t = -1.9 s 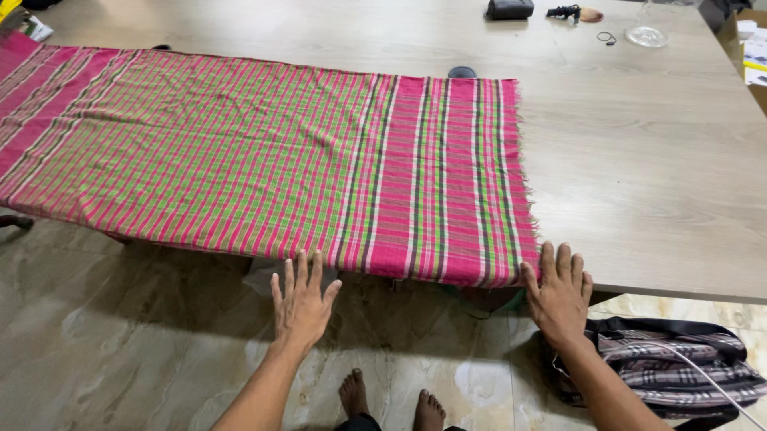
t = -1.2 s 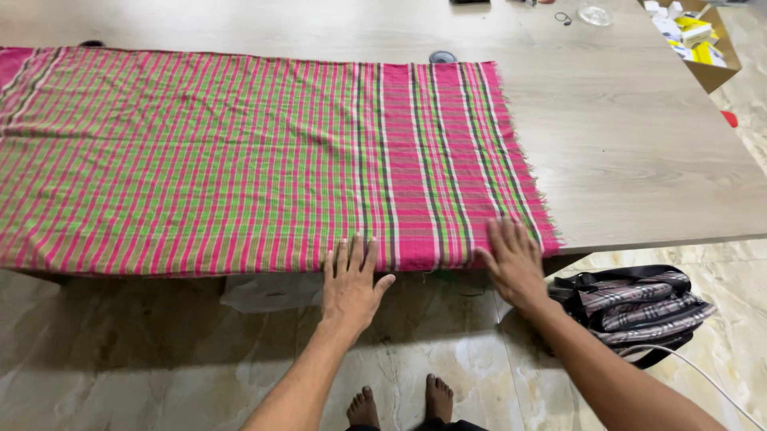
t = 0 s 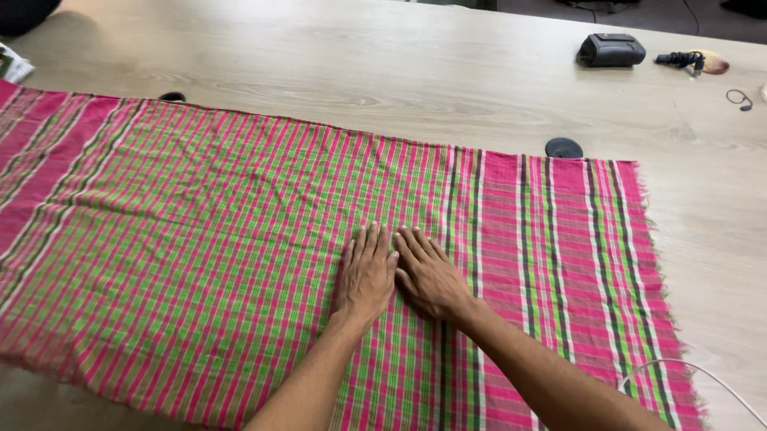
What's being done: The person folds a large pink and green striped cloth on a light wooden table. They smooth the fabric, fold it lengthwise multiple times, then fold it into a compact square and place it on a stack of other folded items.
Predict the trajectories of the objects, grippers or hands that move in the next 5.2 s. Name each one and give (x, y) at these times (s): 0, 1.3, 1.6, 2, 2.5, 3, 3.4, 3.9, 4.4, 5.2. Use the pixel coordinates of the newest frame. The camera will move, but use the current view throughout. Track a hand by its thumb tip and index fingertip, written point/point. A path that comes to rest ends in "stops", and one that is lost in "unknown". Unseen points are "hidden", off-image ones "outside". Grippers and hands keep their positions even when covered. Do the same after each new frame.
left hand: (395, 253)/(382, 226) (429, 224)/(413, 193) (455, 223)/(438, 189) (471, 227)/(452, 191) (477, 232)/(467, 202) (429, 232)/(413, 200) (512, 274)/(498, 234) (508, 284)/(497, 243) (506, 288)/(498, 247) (521, 267)/(511, 236)
right hand: (397, 267)/(401, 233) (487, 181)/(497, 153) (544, 180)/(554, 154) (537, 182)/(556, 156) (546, 208)/(574, 187) (612, 264)/(647, 247) (527, 311)/(558, 282) (640, 360)/(687, 347) (681, 384)/(730, 378) (667, 249)/(695, 234)

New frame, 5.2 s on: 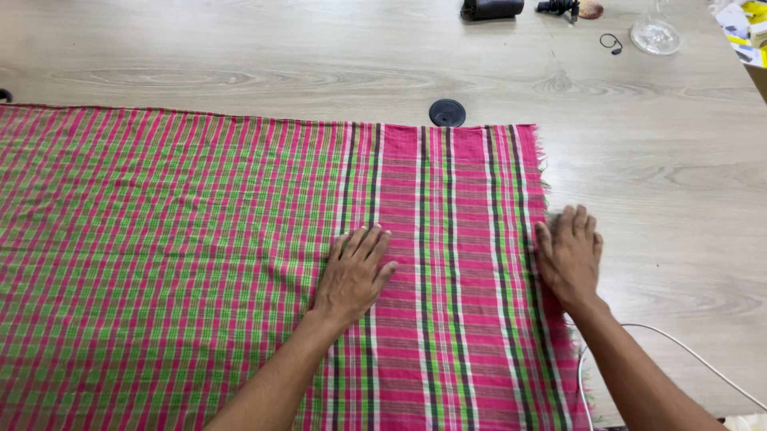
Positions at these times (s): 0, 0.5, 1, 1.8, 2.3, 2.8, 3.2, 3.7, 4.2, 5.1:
left hand: (395, 266)/(386, 231) (413, 224)/(394, 188) (408, 221)/(393, 186) (413, 160)/(396, 129) (441, 265)/(421, 230) (423, 302)/(399, 258) (210, 422)/(180, 384) outside outside outside
right hand: (541, 226)/(570, 205) (405, 172)/(417, 139) (503, 121)/(529, 101) (517, 140)/(543, 122) (457, 273)/(476, 233) (567, 313)/(602, 286) (298, 377)/(317, 320) outside/(46, 367) outside outside

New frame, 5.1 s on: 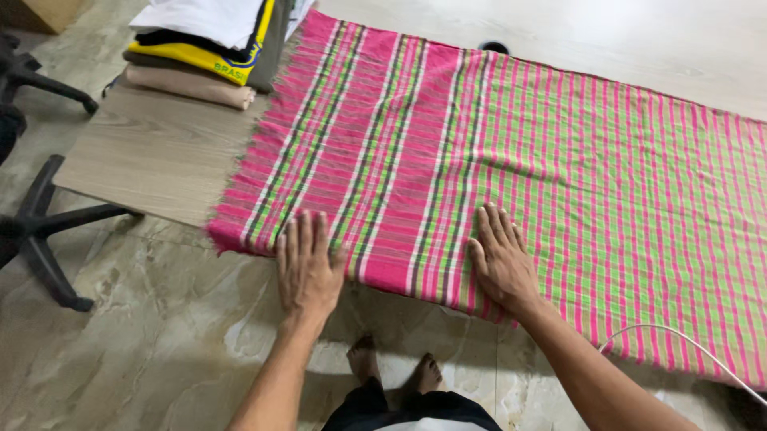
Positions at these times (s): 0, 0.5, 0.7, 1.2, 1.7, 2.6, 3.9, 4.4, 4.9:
left hand: (344, 244)/(316, 211) (363, 212)/(346, 176) (401, 211)/(389, 179) (243, 162)/(216, 143) (374, 140)/(382, 116) (317, 31)/(313, 11) (394, 126)/(404, 106) (418, 156)/(406, 122) (418, 165)/(406, 128)
right hand: (475, 242)/(485, 209) (474, 242)/(485, 208) (475, 244)/(486, 210) (475, 242)/(485, 210) (375, 153)/(390, 126) (361, 136)/(383, 116) (406, 152)/(423, 134) (453, 165)/(456, 129) (455, 148)/(442, 117)

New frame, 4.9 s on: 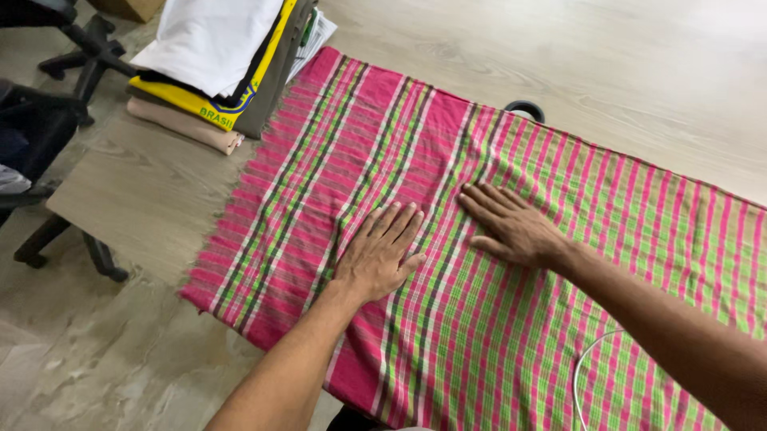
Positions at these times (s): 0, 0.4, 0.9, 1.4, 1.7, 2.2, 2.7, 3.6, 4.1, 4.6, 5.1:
pink and green striped cloth: (623, 311) (623, 311) (623, 311) (623, 311) (623, 311) (623, 311) (623, 311) (623, 311) (623, 311) (623, 311) (674, 341)
left hand: (423, 257)/(416, 211) (421, 256)/(417, 209) (418, 230)/(412, 197) (464, 169)/(459, 129) (463, 170)/(460, 134) (351, 127)/(339, 97) (472, 238)/(478, 206) (431, 378)/(417, 331) outside/(445, 406) outside/(459, 417) (416, 412)/(412, 400)
right hand: (472, 240)/(465, 196) (509, 199)/(509, 157) (553, 165)/(576, 132) (637, 212)/(674, 188) (635, 215)/(673, 190) (635, 233)/(670, 208) (608, 313)/(661, 295) outside outside outside outside

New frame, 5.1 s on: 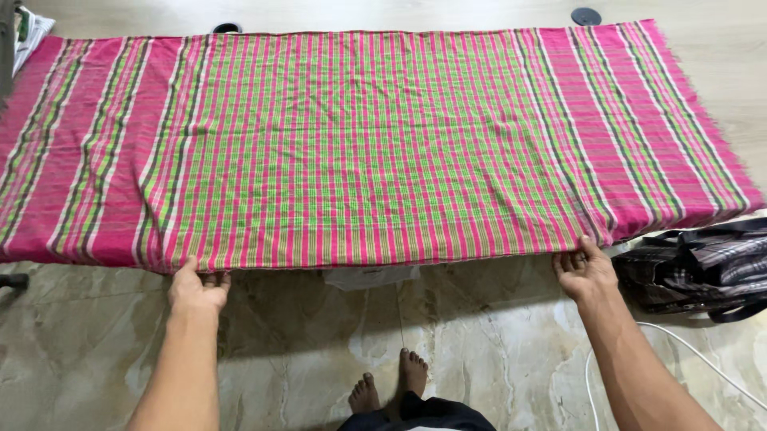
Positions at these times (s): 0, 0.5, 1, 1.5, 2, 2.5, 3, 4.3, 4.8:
pink and green striped cloth: (366, 144) (368, 131) (373, 115) (380, 108) (378, 115) (382, 94) (396, 122) (421, 116) (433, 108)
left hand: (189, 258)/(192, 257) (169, 213)/(170, 225) (148, 138)/(144, 144) (184, 34)/(157, 37) (230, 37)/(215, 21) (386, 103)/(368, 81) (384, 141)/(368, 112) (548, 116)/(539, 103) (528, 114)/(514, 99)
right hand: (584, 238)/(580, 240) (634, 209)/(634, 212) (639, 121)/(638, 122) (598, 37)/(596, 40) (510, 60)/(520, 63) (492, 100)/(512, 80) (499, 123)/(521, 104) (639, 122)/(636, 126) (681, 40)/(675, 40)

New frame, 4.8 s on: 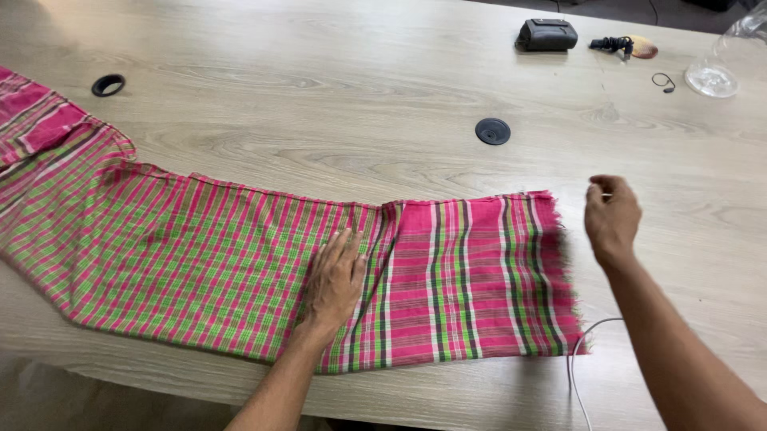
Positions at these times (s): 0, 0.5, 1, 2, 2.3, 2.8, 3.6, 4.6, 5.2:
pink and green striped cloth: (210, 263) (210, 263) (210, 263) (210, 263) (210, 263) (210, 263) (210, 263) (102, 219) (95, 211)
left hand: (359, 259)/(355, 233) (368, 234)/(351, 203) (401, 263)/(387, 226) (402, 285)/(392, 246) (401, 284)/(390, 245) (386, 284)/(376, 248) outside outside outside
right hand: (587, 190)/(587, 185) (558, 297)/(585, 266) (537, 329)/(573, 296) (573, 340)/(620, 323) (494, 337)/(533, 307) (533, 319)/(576, 295) (81, 339)/(92, 288) outside outside

